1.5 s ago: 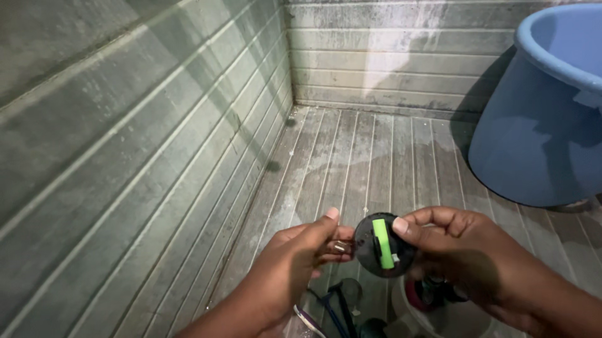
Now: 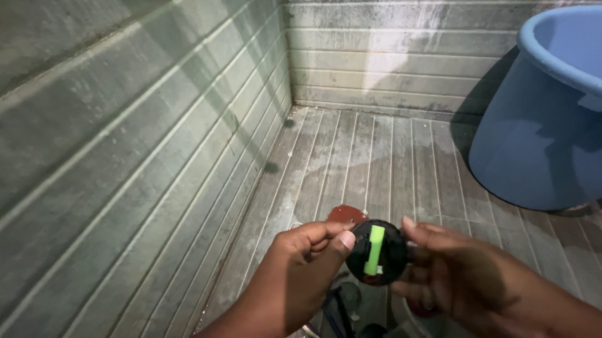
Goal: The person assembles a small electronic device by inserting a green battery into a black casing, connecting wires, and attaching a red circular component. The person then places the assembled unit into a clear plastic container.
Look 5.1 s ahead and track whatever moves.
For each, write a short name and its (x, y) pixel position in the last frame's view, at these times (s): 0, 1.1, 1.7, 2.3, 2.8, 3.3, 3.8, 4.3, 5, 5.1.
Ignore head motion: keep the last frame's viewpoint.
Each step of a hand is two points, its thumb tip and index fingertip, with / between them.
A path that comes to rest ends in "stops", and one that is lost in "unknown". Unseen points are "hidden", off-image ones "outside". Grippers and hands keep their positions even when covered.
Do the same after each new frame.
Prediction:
round black casing with green battery: (376, 252) hidden outside outside (335, 289) (399, 322) (387, 295) (375, 282) (355, 248) (339, 240)
red circular circuit board with wires: (346, 217) (277, 171) (276, 179) (292, 187) (305, 193) (342, 225) (353, 248) (360, 238) (385, 223) (385, 222)
left hand: (350, 240)/(363, 240) (293, 185)/(296, 169) (300, 194)/(306, 186) (293, 205)/(297, 219) (295, 202)/(307, 194) (322, 247)/(346, 241) (352, 253)/(358, 266) (356, 255)/(365, 263) (339, 234)/(350, 234) (326, 220)/(336, 225)
right hand: (404, 224)/(391, 244) (304, 318)/(312, 314) outside outside (347, 261)/(335, 286) (396, 266)/(383, 328) (396, 243)/(369, 288) (384, 227)/(347, 253) (406, 219)/(390, 228) (407, 220)/(393, 229)

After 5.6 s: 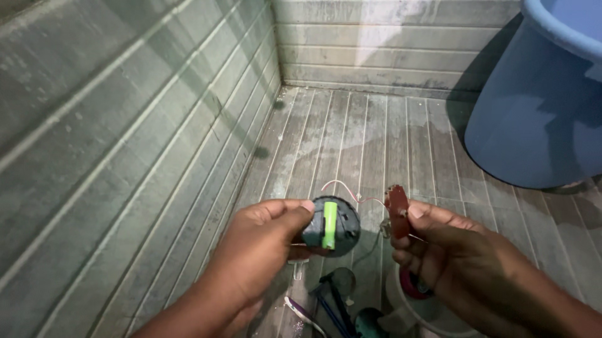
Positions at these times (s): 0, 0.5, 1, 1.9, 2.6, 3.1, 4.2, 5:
round black casing with green battery: (330, 226) (360, 248) (372, 254) (374, 256) (373, 267) (374, 278) (356, 245) (357, 248)
red circular circuit board with wires: (397, 212) (394, 212) (383, 229) (381, 229) (375, 244) (370, 257) (355, 228) (356, 231)
left hand: (309, 206)/(321, 214) (336, 231)/(344, 237) (346, 226)/(350, 234) (343, 209)/(358, 235) (351, 217)/(371, 243) (361, 255)/(367, 233) (358, 248)/(351, 209) (360, 255)/(347, 209)
right hand: (414, 206)/(389, 215) (417, 210)/(404, 206) (415, 228)/(409, 217) (410, 224)/(416, 246) (408, 233)/(408, 243) (396, 241)/(399, 241) (389, 265)/(387, 251) (384, 265)/(388, 262)

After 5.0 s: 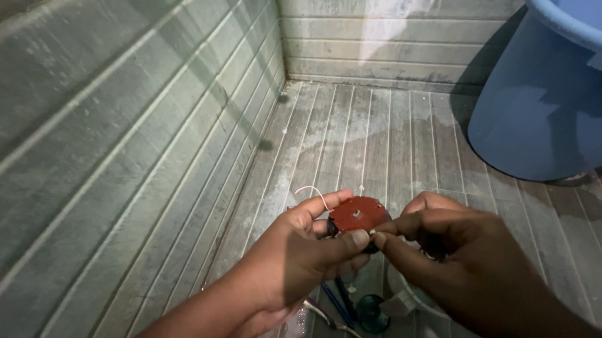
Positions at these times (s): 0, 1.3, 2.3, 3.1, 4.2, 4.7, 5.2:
red circular circuit board with wires: (358, 215) (357, 208) (357, 209) (356, 209) (357, 212) (359, 211) (367, 233)
left hand: (363, 235)/(350, 195) (362, 241)/(345, 180) (361, 241)/(346, 190) (358, 237)/(349, 188) (353, 243)/(354, 190) (356, 238)/(354, 183) (350, 213)/(358, 188)
right hand: (386, 249)/(389, 246) (385, 240)/(390, 238) (385, 248)/(399, 242) (389, 247)/(385, 224) (394, 254)/(388, 231) (409, 242)/(400, 200) (401, 240)/(386, 205)

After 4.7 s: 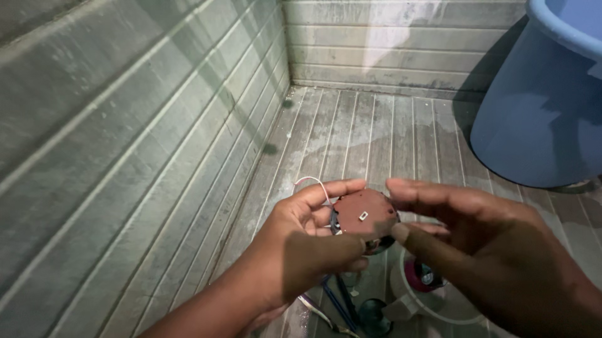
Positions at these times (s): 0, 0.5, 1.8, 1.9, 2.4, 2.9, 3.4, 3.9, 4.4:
round black casing with green battery: (365, 231) (370, 240) (373, 234) (373, 234) (374, 238) (385, 236) (389, 235) (387, 216) (382, 222)
red circular circuit board with wires: (364, 215) (371, 237) (375, 226) (374, 227) (375, 233) (382, 226) (382, 225) (392, 214) (387, 226)
left hand: (362, 241)/(359, 188) (356, 217)/(363, 192) (367, 257)/(364, 186) (369, 258)/(368, 192) (378, 267)/(374, 204) (378, 259)/(373, 196) (374, 239)/(364, 190) (382, 240)/(371, 180) (377, 243)/(373, 175)
right hand: (412, 247)/(404, 205) (405, 245)/(390, 210) (407, 249)/(396, 210) (406, 262)/(393, 211) (402, 279)/(386, 209) (414, 276)/(389, 199) (410, 278)/(392, 201) (415, 266)/(407, 196) (420, 233)/(419, 209)

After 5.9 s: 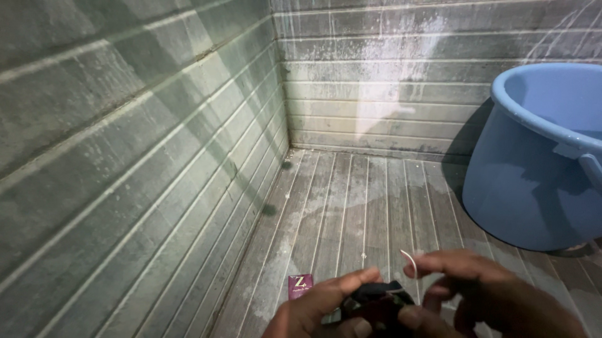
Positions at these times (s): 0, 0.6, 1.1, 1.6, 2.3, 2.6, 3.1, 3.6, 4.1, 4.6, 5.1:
round black casing with green battery: (376, 302) (385, 319) (382, 322) (367, 309) (373, 300) (376, 299) (374, 287) (376, 285) (377, 288) stops
red circular circuit board with wires: (380, 316) (385, 333) (382, 327) (366, 310) (371, 315) (374, 313) (378, 289) (390, 285) (393, 288) (378, 296) (377, 293)
left hand: (369, 320)/(375, 282) (374, 329)/(382, 289) (369, 327)/(376, 291) (351, 309)/(366, 279) (358, 316)/(366, 279) (359, 308)/(365, 278) (364, 291)/(357, 263) (383, 322)/(365, 251) (380, 324)/(376, 253) (361, 319)/(365, 265) (362, 316)/(358, 258)
right hand: (428, 309)/(421, 264) (427, 332)/(411, 285) (436, 304)/(424, 256) (410, 325)/(404, 267) (401, 321)/(394, 285) (408, 326)/(401, 284) (408, 329)/(405, 266) (419, 320)/(413, 265) (422, 327)/(409, 269) outside/(401, 271) (400, 336)/(398, 280)

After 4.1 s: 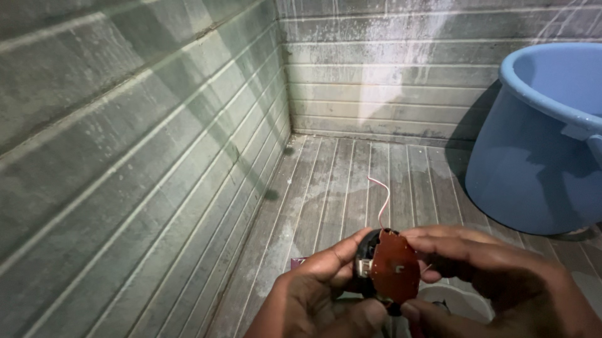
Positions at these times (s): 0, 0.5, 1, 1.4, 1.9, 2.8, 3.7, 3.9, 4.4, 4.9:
round black casing with green battery: (378, 268) (375, 274) (377, 272) (360, 275) (348, 276) (360, 279) (370, 300) (378, 291) (377, 288) (382, 284)
red circular circuit board with wires: (394, 268) (379, 276) (378, 273) (359, 270) (344, 268) (360, 274) (378, 307) (384, 300) (385, 297) (388, 294)
left hand: (380, 302)/(377, 233) (361, 298)/(365, 246) (362, 295)/(359, 238) (354, 281)/(349, 243) (342, 264)/(348, 255) (357, 281)/(352, 250) (385, 321)/(383, 266) (387, 311)/(371, 248) (384, 313)/(389, 274) (364, 294)/(385, 276)
right hand: (422, 306)/(411, 249) (406, 319)/(402, 252) (400, 314)/(399, 260) (414, 296)/(406, 266) (398, 307)/(399, 269) (419, 302)/(421, 286) (413, 310)/(404, 286) (414, 291)/(409, 274) (411, 287)/(402, 276) (408, 280)/(405, 274)

